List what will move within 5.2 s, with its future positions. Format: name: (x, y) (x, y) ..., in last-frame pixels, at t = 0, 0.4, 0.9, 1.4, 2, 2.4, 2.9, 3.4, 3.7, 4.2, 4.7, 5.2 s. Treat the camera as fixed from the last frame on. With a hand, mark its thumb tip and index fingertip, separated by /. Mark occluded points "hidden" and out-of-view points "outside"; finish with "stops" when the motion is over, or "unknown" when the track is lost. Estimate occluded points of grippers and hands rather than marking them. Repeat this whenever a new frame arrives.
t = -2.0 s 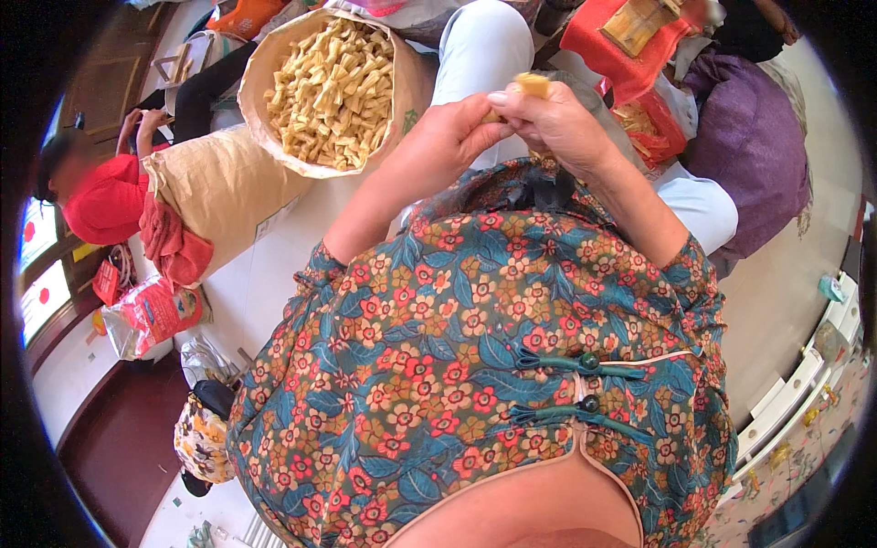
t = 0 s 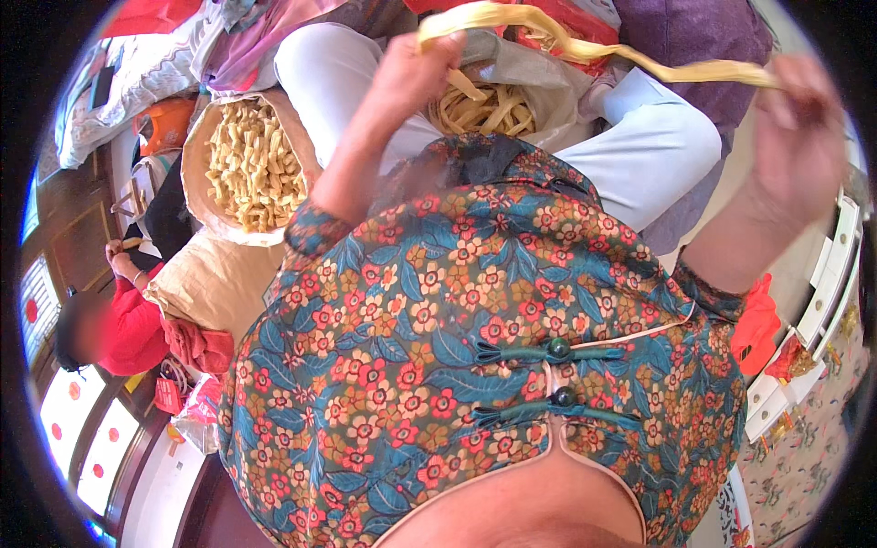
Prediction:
long yellow tofu skin strip: (582, 49) (516, 57) (461, 48) (474, 35) (467, 6) outside (492, 22) (452, 9) outside outside outside (460, 20)
handful of yellow tofu skin knots: hidden hidden hidden hidden hidden hidden hidden hidden hidden hidden outside (421, 35)
left hand: (459, 41)/(450, 67) (459, 69)/(449, 62) (469, 38)/(493, 43) (442, 19)/outside (458, 8)/outside outside (468, 31)/(475, 3) (436, 5)/outside outside outside outside/(443, 15) (453, 28)/(472, 36)

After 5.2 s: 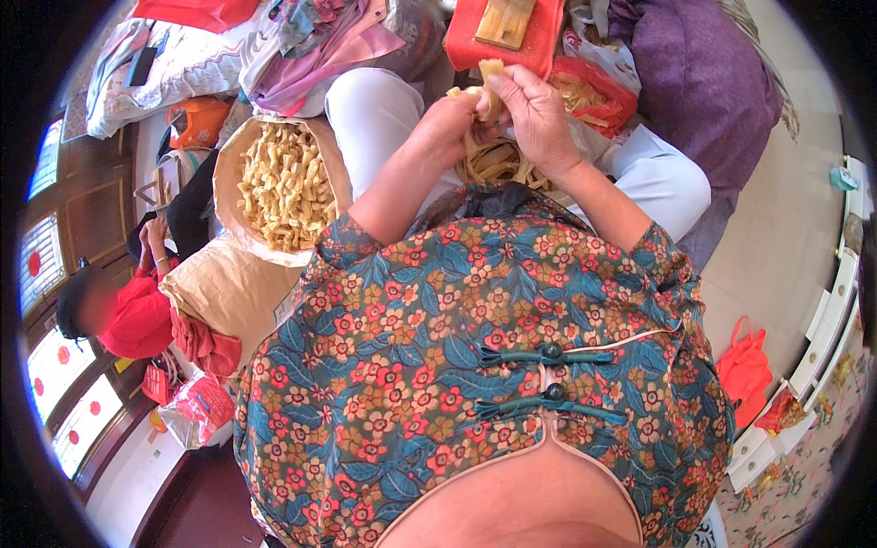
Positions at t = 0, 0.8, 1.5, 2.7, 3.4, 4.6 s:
long yellow tofu skin strip: (491, 85) (481, 73) (509, 73) (486, 47) (541, 95) (492, 95)
handful of yellow tofu skin knots: (456, 93) (441, 73) (457, 71) hidden hidden (467, 93)
left hand: (484, 91)/(498, 99) (479, 70)/(486, 69) (487, 58)/(487, 88) (474, 47)/(475, 43) (494, 15)/(486, 10) (489, 95)/(490, 101)
right hand: (491, 84)/(485, 89) (491, 81)/(505, 81) (521, 48)/(505, 62) (496, 58)/(497, 71) (525, 20)/(533, 32) (497, 72)/(499, 79)

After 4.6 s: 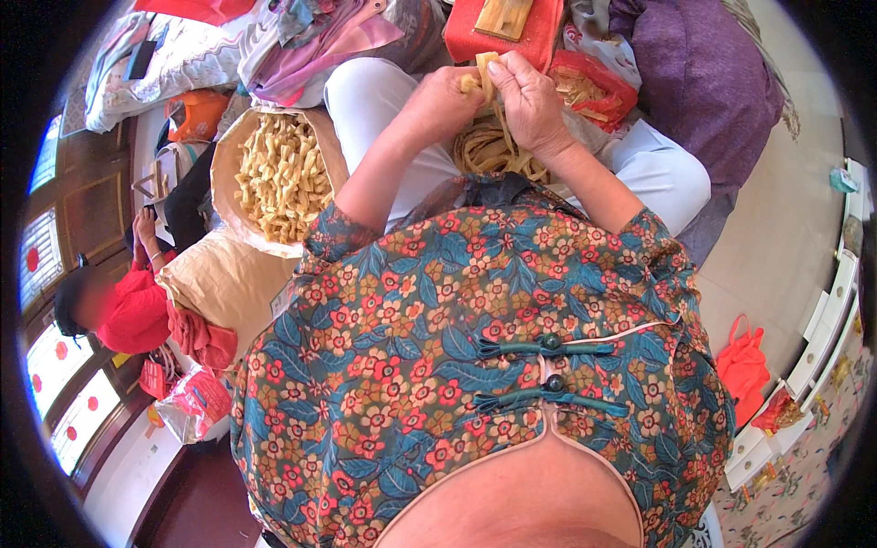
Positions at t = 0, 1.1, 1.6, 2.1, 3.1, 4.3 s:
long yellow tofu skin strip: (492, 85) (488, 64) (533, 68) (510, 102) (509, 32) (543, 101)
handful of yellow tofu skin knots: (467, 84) (444, 78) (443, 62) (445, 47) (447, 24) (257, 138)
left hand: (489, 85)/(490, 91) (485, 58)/(485, 54) (505, 60)/(498, 79) (501, 87)/(502, 59) (492, 27)/(491, 27) (257, 129)/(247, 132)
right hand: (497, 62)/(499, 70) (508, 66)/(493, 65) (562, 26)/(541, 46) (506, 58)/(511, 68) (532, 34)/(534, 47) (534, 53)/(534, 49)

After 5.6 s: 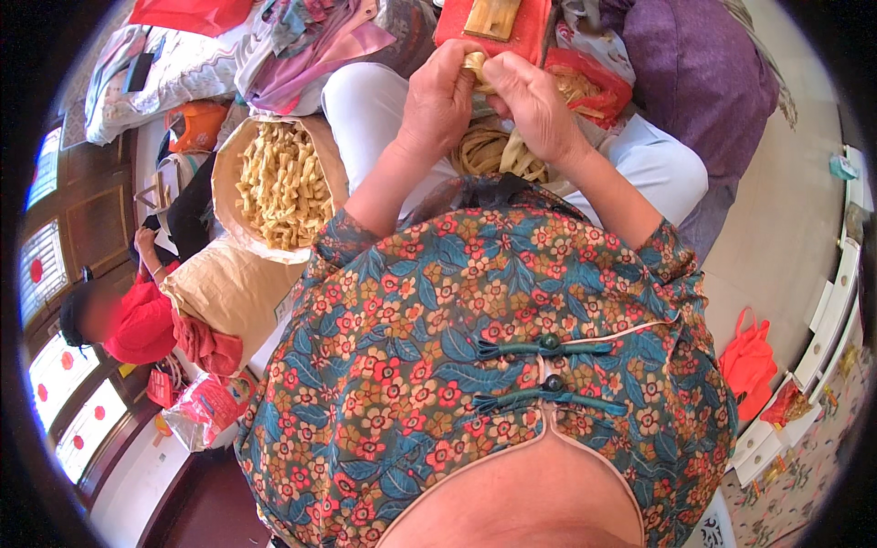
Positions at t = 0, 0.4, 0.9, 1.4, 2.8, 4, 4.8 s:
long yellow tofu skin strip: (477, 68) (478, 70) (510, 55) (492, 93) (514, 29) (474, 68) (491, 58)
handful of yellow tofu skin knots: hidden hidden hidden hidden (461, 34) (448, 75) (461, 69)
left hand: (468, 68)/(481, 53) (474, 57)/(481, 51) (460, 48)/(460, 48) (479, 98)/(488, 80) (479, 36)/(470, 48) (465, 73)/(475, 60) (482, 70)/(488, 69)
right hand: (490, 65)/(486, 81) (494, 74)/(478, 72) (547, 41)/(531, 51) (492, 88)/(498, 96) (516, 37)/(525, 38) (480, 80)/(488, 84) (499, 62)/(488, 56)

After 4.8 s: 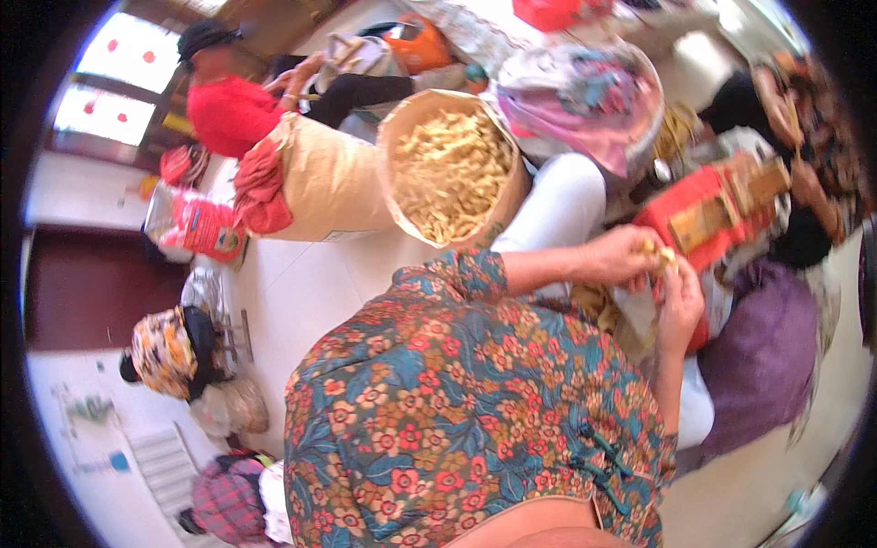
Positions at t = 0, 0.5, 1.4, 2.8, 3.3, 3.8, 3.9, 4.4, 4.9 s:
long yellow tofu skin strip: (667, 259) (657, 270) (665, 278) (676, 244) (695, 222) (683, 249) (713, 290) (661, 265) (657, 276)
handful of yellow tofu skin knots: (647, 247) (639, 242) (641, 242) (656, 214) (674, 193) (644, 230) (634, 249) (642, 249) (643, 269)
left hand: (657, 261)/(659, 262) (655, 261)/(655, 266) (658, 256)/(646, 266) (671, 235)/(672, 234) (685, 212)/(681, 211) (660, 249)/(644, 255) (648, 270)/(639, 280) (654, 267)/(648, 279) (652, 262)/(674, 262)
right hand: (669, 266)/(666, 255) (669, 271)/(660, 263) (687, 285)/(681, 290) (685, 255)/(676, 267) (703, 230)/(695, 237) (681, 260)/(683, 257) (661, 271)/(665, 263) (654, 283)/(655, 274) (672, 269)/(659, 274)

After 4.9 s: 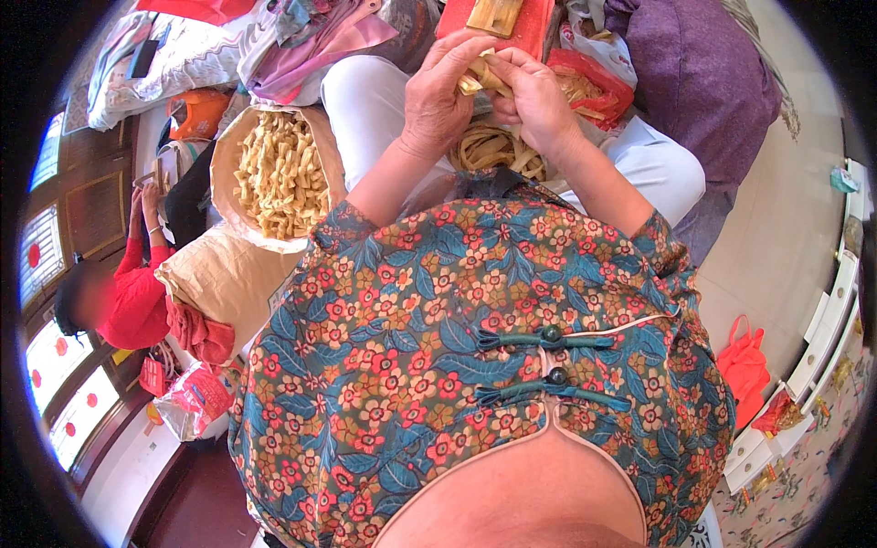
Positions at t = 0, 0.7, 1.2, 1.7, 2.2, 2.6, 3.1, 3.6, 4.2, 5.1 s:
long yellow tofu skin strip: (489, 77) (493, 75) (505, 78) (490, 78) (468, 85) (495, 28) (502, 7) (561, 41) (615, 87) hidden
handful of yellow tofu skin knots: (467, 85) (457, 66) (469, 75) (436, 65) (440, 39) (443, 23) (460, 1) (380, 28) (257, 152) hidden
left hand: (472, 71)/(489, 49) (477, 69)/(478, 70) (497, 69)/(492, 91) (465, 67)/(464, 52) (470, 78)/(472, 68) (477, 24)/(486, 24) (483, 6)/(478, 12) (380, 28)/(376, 27) (268, 145)/(249, 157) (464, 21)/(449, 11)
right hand: (498, 57)/(491, 73) (516, 68)/(496, 76) (520, 56)/(511, 69) (522, 56)/(526, 62) (479, 77)/(484, 72) (516, 25)/(522, 31) (514, 1)/(516, 6) (566, 38)/(563, 38) (614, 76)/(607, 73) (669, 109)/(661, 106)

